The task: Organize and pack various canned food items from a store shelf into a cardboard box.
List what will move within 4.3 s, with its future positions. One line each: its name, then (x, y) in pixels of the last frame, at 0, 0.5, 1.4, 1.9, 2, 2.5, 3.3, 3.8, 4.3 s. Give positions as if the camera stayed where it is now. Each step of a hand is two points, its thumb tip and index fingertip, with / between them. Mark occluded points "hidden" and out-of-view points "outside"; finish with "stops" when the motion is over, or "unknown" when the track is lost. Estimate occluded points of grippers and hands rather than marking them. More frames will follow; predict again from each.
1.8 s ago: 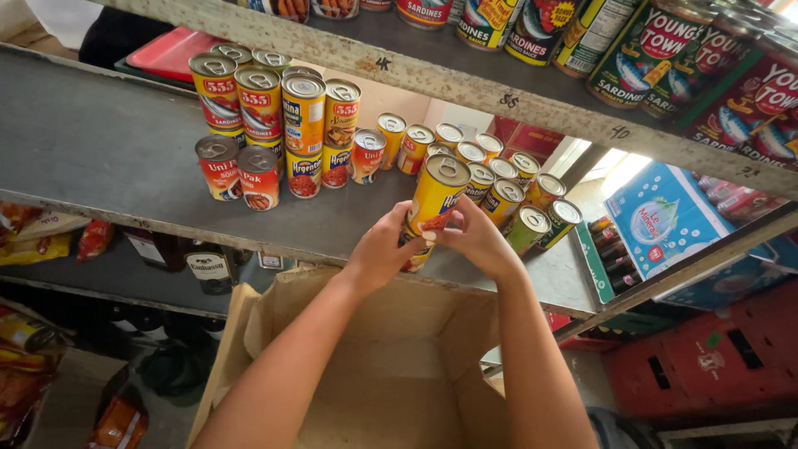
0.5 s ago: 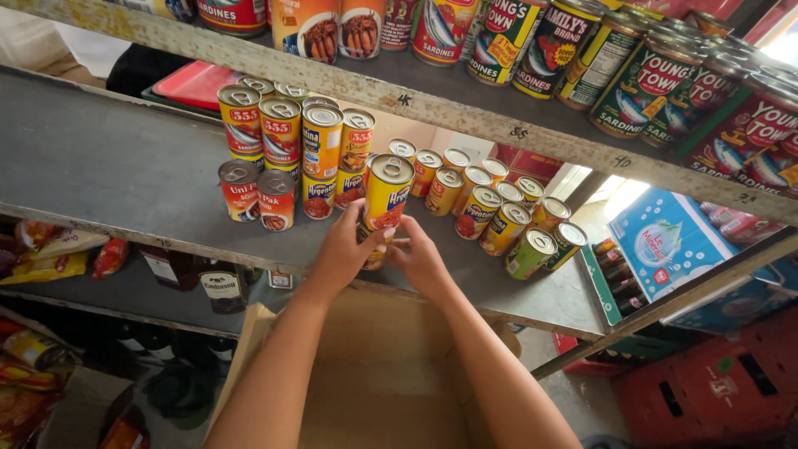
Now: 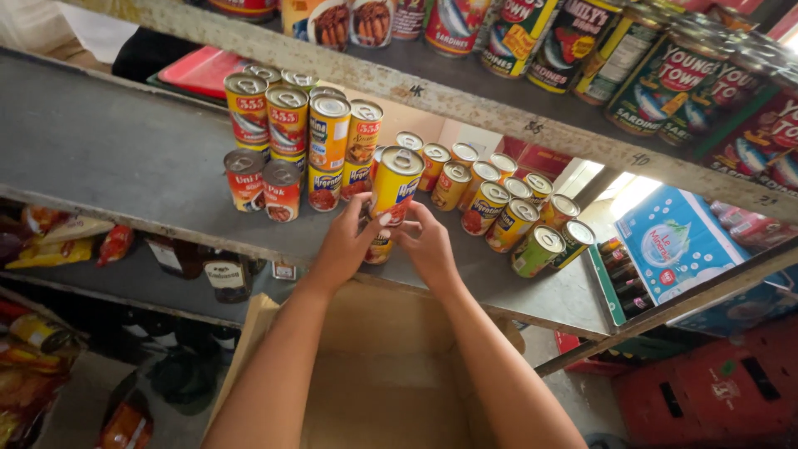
yellow Argentina can with red food picture: (397, 183) (362, 175) (357, 173) (357, 171) (358, 168) (366, 149) stops
yellow Argentina can: (379, 242) (351, 238) (347, 224) (348, 222) (347, 219) (358, 199) (365, 205) stops
light green Fresca sardines can: (537, 251) (537, 251) (537, 251) (537, 251) (537, 251) (537, 251) (537, 251) (515, 267) (509, 264)
yellow Argentina can with price sticker: (511, 226) (511, 226) (511, 226) (511, 226) (511, 226) (511, 226) (511, 226) (501, 230) (491, 229)
left hand: (387, 216)/(378, 199) (366, 213)/(344, 194) (363, 212)/(336, 185) (368, 213)/(331, 195) (362, 209)/(331, 202) (367, 217)/(355, 199) (484, 286)/(493, 258) (455, 266)/(448, 224) (456, 268)/(444, 218)
right hand: (390, 232)/(394, 204) (361, 223)/(366, 199) (355, 240)/(359, 225) (345, 258)/(347, 234) (345, 255)/(348, 230) (349, 252)/(350, 214) (546, 219)/(569, 202) (496, 246)/(517, 210) (489, 242)/(508, 207)

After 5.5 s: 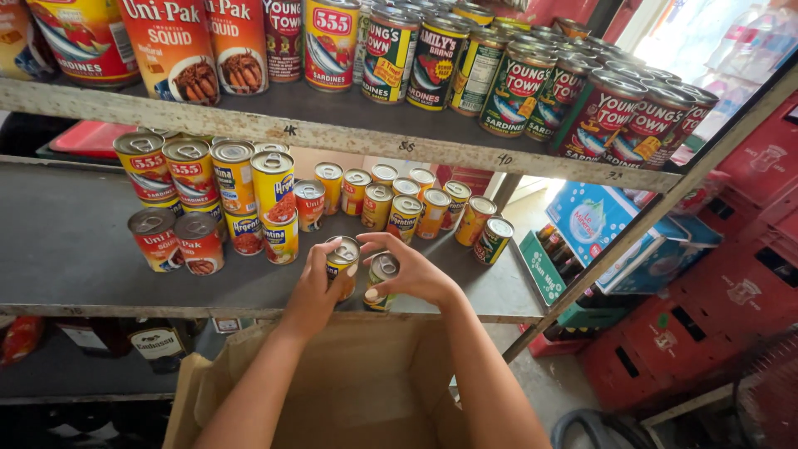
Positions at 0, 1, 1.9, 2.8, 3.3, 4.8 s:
light green Fresca sardines can: (380, 282) (383, 282) (357, 235) (351, 231) (351, 233) (254, 219)
yellow Argentina can with price sticker: (342, 264) (340, 265) (341, 281) (343, 282) (345, 276) (259, 265)
left hand: (348, 268)/(336, 246) (348, 267)/(335, 246) (355, 274)/(336, 239) (350, 268)/(333, 241) (355, 293)/(337, 252) (275, 257)/(227, 238)
right hand: (369, 297)/(358, 236) (380, 317)/(360, 278) (339, 263)/(352, 226) (340, 263)/(356, 224) (349, 290)/(342, 267) (301, 323)/(283, 268)

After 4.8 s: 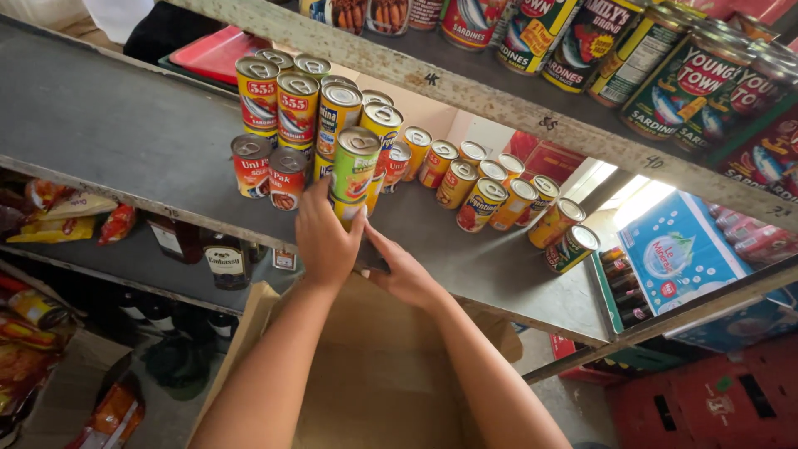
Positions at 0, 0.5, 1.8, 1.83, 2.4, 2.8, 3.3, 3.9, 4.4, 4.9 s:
light green Fresca sardines can: (354, 165) (331, 150) stops
yellow Argentina can with price sticker: (345, 211) (330, 203) stops
yellow Argentina can: (481, 206) (481, 206) (481, 206) (481, 206) (481, 206) (481, 206) (481, 206) (481, 206) (485, 203) (431, 217)
left hand: (364, 207)/(326, 177) (339, 198)/(307, 163) (385, 214)/(354, 169) (385, 213)/(353, 169) (387, 208)/(359, 172) (385, 208)/(352, 174) (387, 207)/(367, 181) (399, 208)/(386, 178) (426, 234)/(425, 199) (441, 240)/(421, 195)
right hand: (367, 278)/(363, 220) (366, 282)/(358, 227) (379, 220)/(409, 155) (379, 219)/(409, 155) (377, 212)/(409, 155) (387, 221)/(410, 156) (360, 227)/(381, 188) (422, 218)/(428, 180) (478, 235)/(505, 203) (529, 229)/(533, 204)

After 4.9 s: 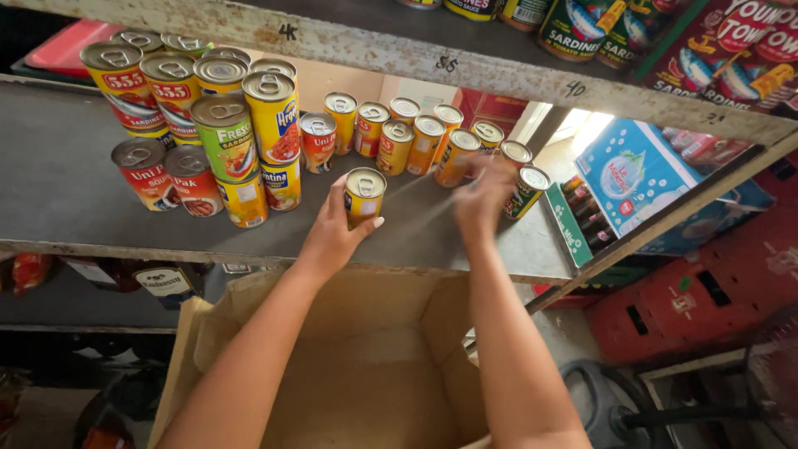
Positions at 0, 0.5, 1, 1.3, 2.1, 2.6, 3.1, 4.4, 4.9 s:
yellow Argentina can: (364, 197) (363, 208) (350, 212) (348, 214) (341, 226) (341, 227) (335, 214) (310, 173) (308, 171)
dark green Young's Town sardines can: (525, 192) (516, 191) (389, 212) (404, 188) (353, 172) (352, 176) (342, 164) (307, 120) (305, 117)
left hand: (378, 220)/(348, 176) (381, 231)/(354, 204) (373, 230)/(340, 194) (367, 226)/(337, 188) (361, 228)/(342, 195) (359, 228)/(340, 197) (352, 224)/(306, 192) (335, 222)/(307, 185) (337, 224)/(305, 180)
right hand: (473, 187)/(472, 160) (495, 189)/(528, 184) (373, 247)/(381, 196) (380, 225)/(387, 187) (343, 209)/(357, 164) (344, 218)/(358, 165) (345, 215)/(352, 177) (326, 203)/(332, 169) (363, 177)/(376, 136)

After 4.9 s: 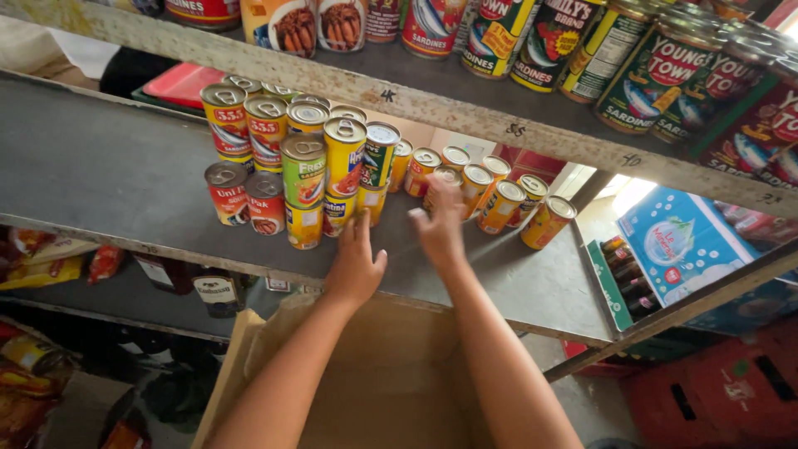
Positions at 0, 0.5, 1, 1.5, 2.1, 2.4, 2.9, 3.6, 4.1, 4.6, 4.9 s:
golden yellow 555 can: (440, 187) (418, 211) (389, 232) (388, 233) (386, 234) (381, 237) (378, 236) (391, 215) (440, 223) (428, 213) (429, 214)
orange-labelled can: (500, 207) (500, 207) (500, 207) (497, 205) (488, 234) (474, 236) (439, 231) (419, 254) (429, 267) (418, 267) (417, 267)
left hand: (385, 252)/(362, 209) (395, 253)/(378, 213) (403, 254)/(379, 215) (403, 253)/(377, 216) (402, 252)/(376, 217) (398, 256)/(375, 219) (388, 262)/(366, 218) (421, 235)/(379, 192) (450, 254)/(425, 209) (439, 247)/(412, 215) (440, 252)/(414, 220)
right hand: (413, 211)/(431, 177) (414, 219)/(423, 207) (455, 187)/(478, 168) (484, 212)/(499, 201) (483, 256)/(512, 234) (475, 248)/(497, 248) (435, 250)/(445, 220) (406, 283)/(416, 230) (407, 285)/(402, 250) (406, 284)/(414, 235) (404, 286)/(413, 226)

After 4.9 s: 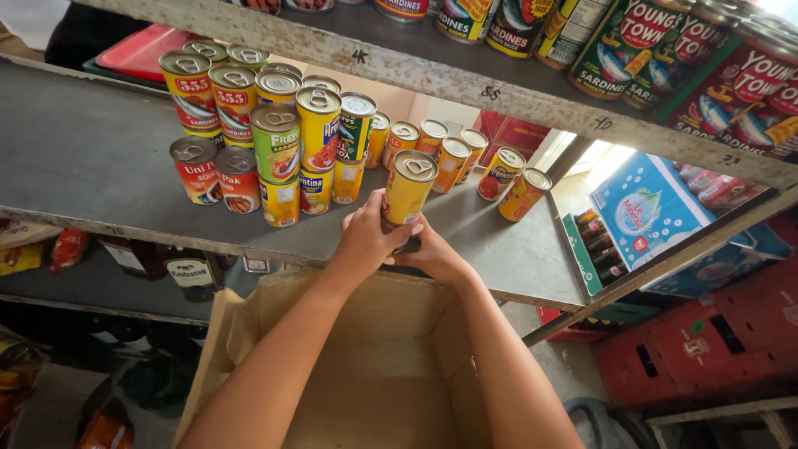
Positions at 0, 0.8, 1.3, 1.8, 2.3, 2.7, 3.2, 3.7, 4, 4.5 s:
golden yellow 555 can: (408, 187) (398, 155) (391, 138) (381, 126) stops
orange-labelled can: (398, 241) (385, 206) (377, 190) (369, 173) stops
orange-labelled Argentina can: (450, 165) (450, 165) (450, 165) (450, 165) (450, 165) (450, 165) (442, 175) (386, 220) stops
left hand: (421, 226)/(394, 195) (388, 231)/(372, 223) (379, 218)/(358, 182) (376, 225)/(356, 184) (373, 224)/(349, 177) (375, 219)/(347, 174) (380, 225)/(354, 179) (395, 246)/(371, 208) (394, 243)/(368, 216) (391, 242)/(368, 209)
right hand: (386, 262)/(394, 202) (394, 224)/(405, 213) (378, 220)/(394, 181) (377, 209)/(387, 161) (371, 196)/(382, 162) (378, 196)/(388, 164) (432, 177)/(449, 158) (408, 191)/(410, 187) (528, 198)/(550, 172) (512, 190)/(545, 175)

